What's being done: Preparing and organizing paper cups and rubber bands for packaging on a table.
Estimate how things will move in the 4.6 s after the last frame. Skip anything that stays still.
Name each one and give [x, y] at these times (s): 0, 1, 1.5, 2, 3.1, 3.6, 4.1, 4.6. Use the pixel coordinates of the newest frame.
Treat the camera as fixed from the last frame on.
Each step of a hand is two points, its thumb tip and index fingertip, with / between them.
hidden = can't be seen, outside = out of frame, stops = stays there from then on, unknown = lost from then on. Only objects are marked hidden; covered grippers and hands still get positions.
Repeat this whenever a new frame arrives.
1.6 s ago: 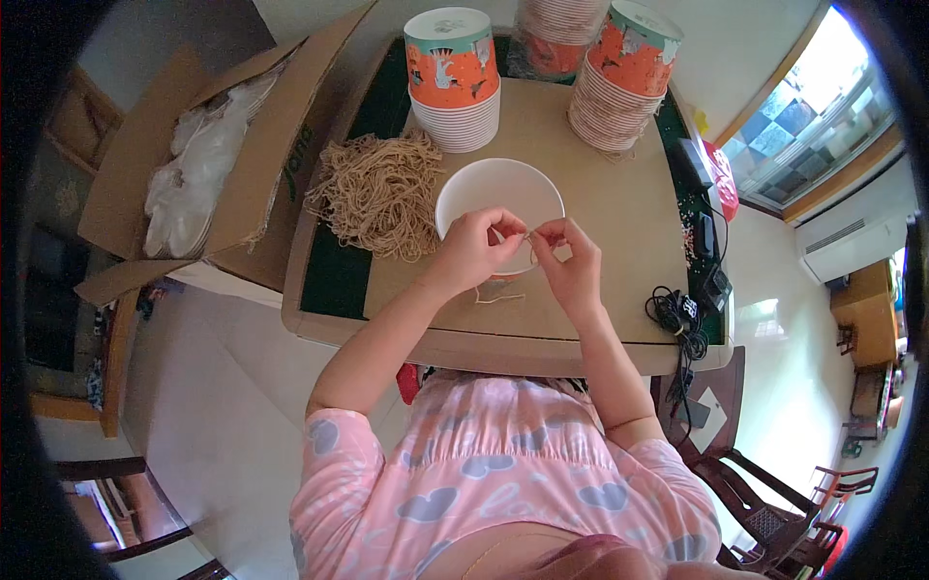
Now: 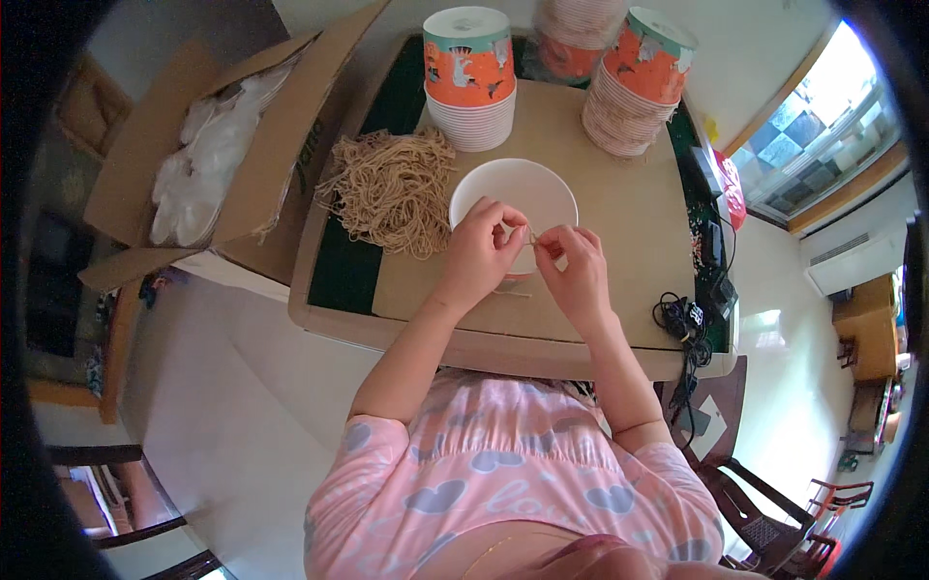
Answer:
orange printed paper bucket: [512, 213] [512, 213] [512, 213] [512, 213] [512, 213] [517, 215] [510, 215] [501, 243]
piece of tan twine: [531, 241] [530, 229] [529, 228] [527, 222] [554, 248] [546, 238] [539, 228] [531, 217]
right hand: [538, 252]/[546, 244] [536, 237]/[540, 239] [535, 235]/[545, 230] [529, 234]/[533, 230] [556, 256]/[562, 251] [556, 267]/[560, 257] [548, 271]/[552, 259] [555, 263]/[550, 257]

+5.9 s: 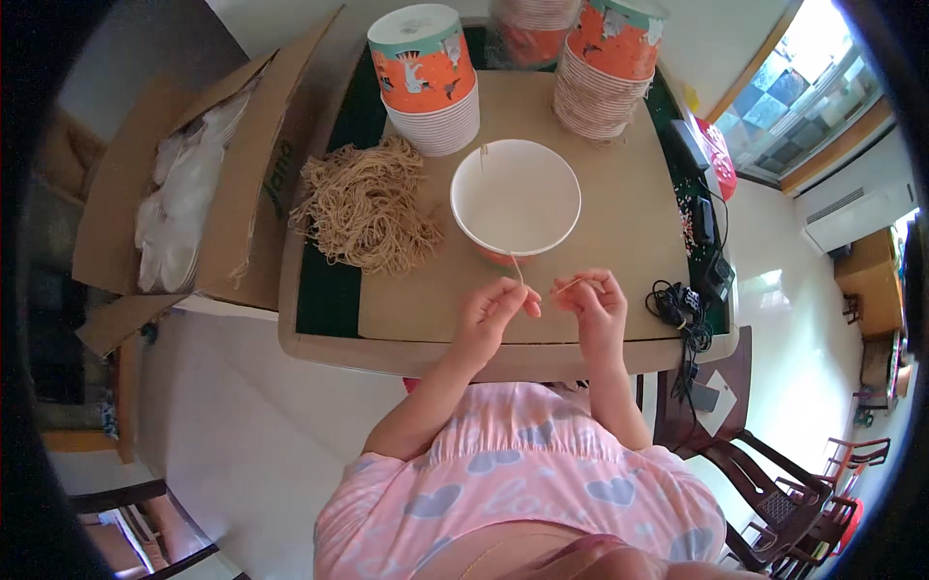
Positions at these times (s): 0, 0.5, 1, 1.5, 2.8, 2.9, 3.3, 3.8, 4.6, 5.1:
orange printed paper bucket: [515, 202] [515, 202] [515, 202] [519, 200] [516, 188] [515, 187] [525, 190] [531, 190] [520, 190] [506, 199]
piece of tan twine: [520, 275] [535, 287] [556, 303] [538, 277] [540, 239] [533, 238] [536, 244] [555, 261] [536, 237] [537, 240]
left hand: [519, 290]/[533, 300] [508, 294]/[514, 283] [554, 296]/[549, 298] [535, 256]/[532, 244] [531, 236]/[527, 232] [530, 236]/[526, 231] [537, 242]/[543, 220] [554, 261]/[550, 256] [530, 224]/[536, 219] [531, 233]/[531, 231]
right hand: [574, 284]/[570, 279] [578, 277]/[584, 271] [566, 308]/[570, 298] [548, 276]/[554, 269] [544, 245]/[550, 239] [541, 243]/[545, 238] [544, 244]/[541, 241] [554, 260]/[552, 261] [540, 241]/[548, 239] [538, 241]/[548, 235]

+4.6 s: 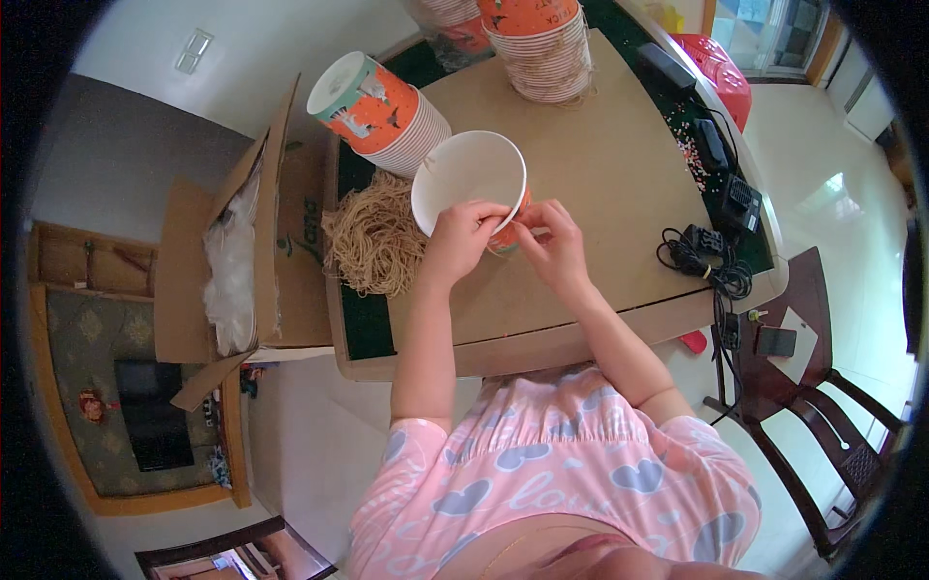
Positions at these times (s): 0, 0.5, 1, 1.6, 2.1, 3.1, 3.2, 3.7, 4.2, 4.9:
orange printed paper bucket: [470, 188] [462, 201] [458, 200] [473, 231] [475, 234] [474, 235] [468, 240] [450, 244] [441, 242] [453, 239]
piece of tan twine: [511, 225] [513, 227] [505, 212] [524, 254] [531, 261] [532, 239] [526, 242] [512, 233] [490, 234] [500, 241]
left hand: [498, 215]/[505, 208] [503, 222]/[505, 220] [502, 233]/[496, 220] [511, 264]/[498, 235] [529, 274]/[513, 271] [526, 264]/[522, 260] [523, 264]/[515, 264] [503, 236]/[510, 249] [484, 236]/[492, 235] [486, 246]/[490, 235]
right hand: [517, 227]/[525, 222] [515, 228]/[524, 218] [513, 209]/[516, 202] [529, 255]/[531, 248] [536, 251]/[539, 249] [540, 236]/[541, 235] [534, 237]/[535, 236] [515, 235]/[520, 232] [503, 244]/[489, 229] [508, 242]/[512, 236]

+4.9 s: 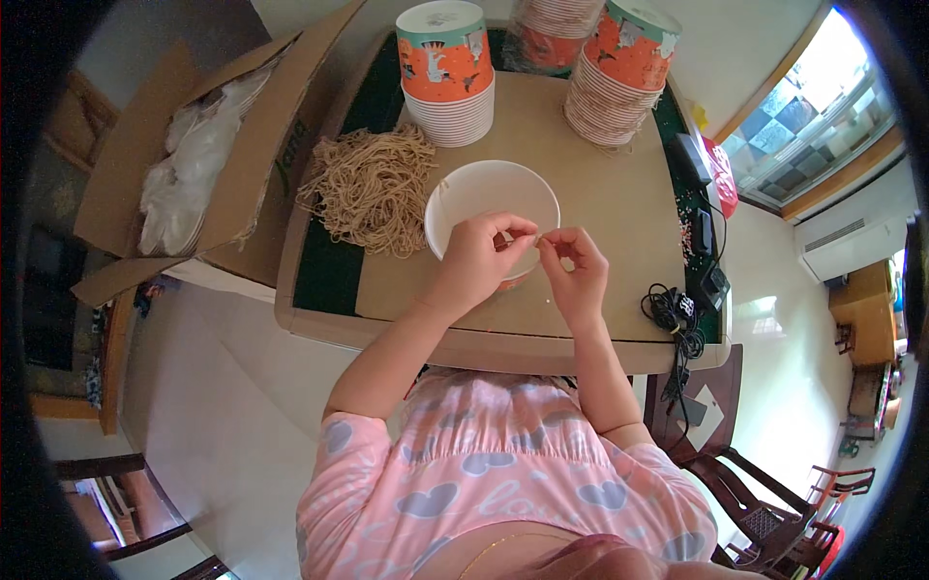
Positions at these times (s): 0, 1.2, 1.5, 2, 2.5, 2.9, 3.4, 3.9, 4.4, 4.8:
orange printed paper bucket: [492, 219] [498, 223] [498, 223] [498, 223] [498, 223] [498, 223] [498, 223] [495, 218] [487, 246] [482, 241]
piece of tan twine: [537, 239] [524, 244] [525, 243] [522, 237] [526, 241] [521, 236] [522, 236] [527, 234] [535, 225] [519, 214]
left hand: [527, 238]/[533, 231] [520, 245]/[519, 237] [518, 243]/[518, 237] [514, 238]/[514, 230] [516, 236]/[511, 231] [515, 235]/[509, 232] [514, 233]/[508, 231] [521, 235]/[514, 231] [514, 191]/[510, 220] [471, 160]/[477, 193]

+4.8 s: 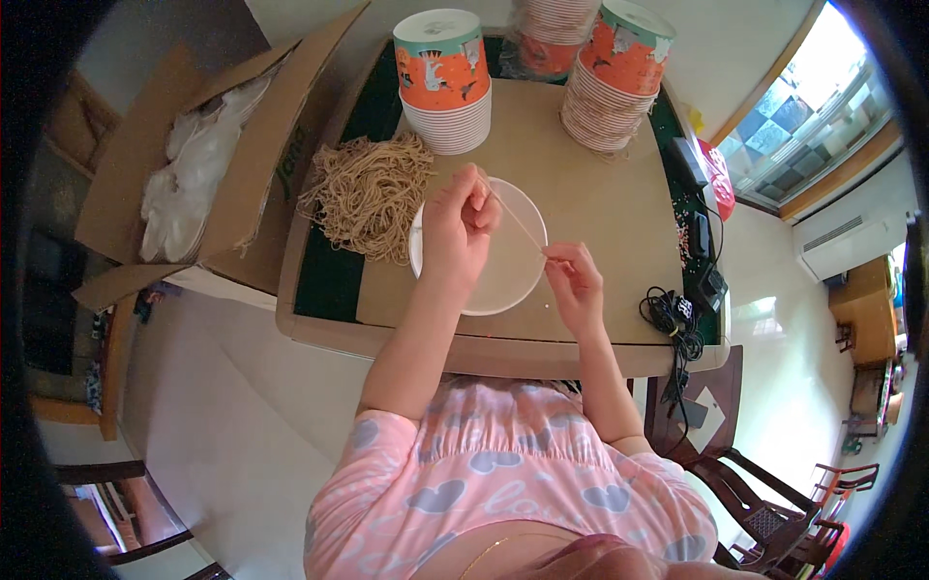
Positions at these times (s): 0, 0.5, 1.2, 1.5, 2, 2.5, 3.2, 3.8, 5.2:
orange printed paper bucket: [480, 246] [493, 253] [501, 269] [510, 275] [522, 294] [688, 89] [626, 44] stops
piece of tan twine: [517, 220] [540, 208] [460, 206] [481, 212] hidden hidden hidden hidden hidden
orange printed paper bucket: [441, 59] [441, 59] [441, 59] [441, 59] [441, 59] [441, 59] [441, 59] [441, 59] [501, 31]
left hand: [469, 168]/[475, 200] [511, 182]/[509, 207] [431, 202]/[435, 209] [458, 222]/[464, 226] [475, 260]/[474, 263] [407, 240]/[406, 227] [232, 522]/[158, 498] [233, 463]/[152, 428] [397, 107]/[396, 96]
right hand: [547, 265]/[546, 252] [554, 233]/[559, 222] [557, 238]/[545, 228] [568, 219]/[561, 214] [545, 257]/[538, 249] [701, 33]/[707, 27] outside [498, 45]/[475, 19] [603, 4]/outside

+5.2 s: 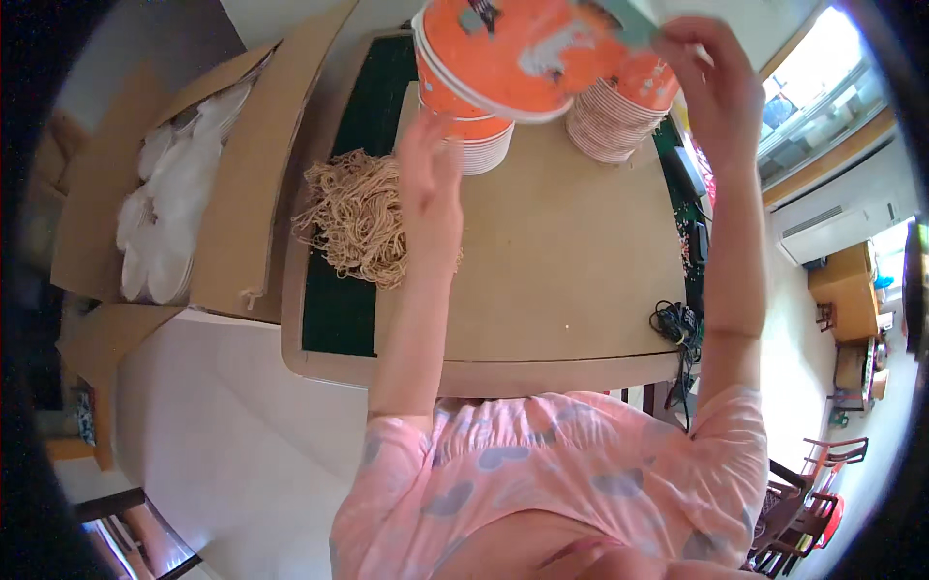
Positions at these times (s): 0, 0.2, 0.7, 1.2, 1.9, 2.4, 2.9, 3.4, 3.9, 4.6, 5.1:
orange printed paper bucket: [534, 46] [587, 117] [576, 212] [568, 216] [572, 240] [614, 209] stops
orange printed paper bucket: [472, 96] [480, 126] [519, 208] [519, 180] [501, 142] [518, 237] stops
left hand: [436, 137]/[426, 120] [485, 151]/[505, 150] [514, 217]/[507, 207] [542, 197]/[531, 204] [514, 226]/[512, 218] [543, 300]/[537, 292] [402, 249]/[395, 249] [410, 233]/[401, 235] [408, 233]/[401, 238] [522, 336]/[524, 330] [529, 351]/[530, 347]
right hand: [669, 46]/[664, 24] [673, 191]/[682, 186] [615, 269]/[622, 269] [599, 275]/[601, 272] [586, 304]/[589, 270] [618, 260]/[621, 250] unknown

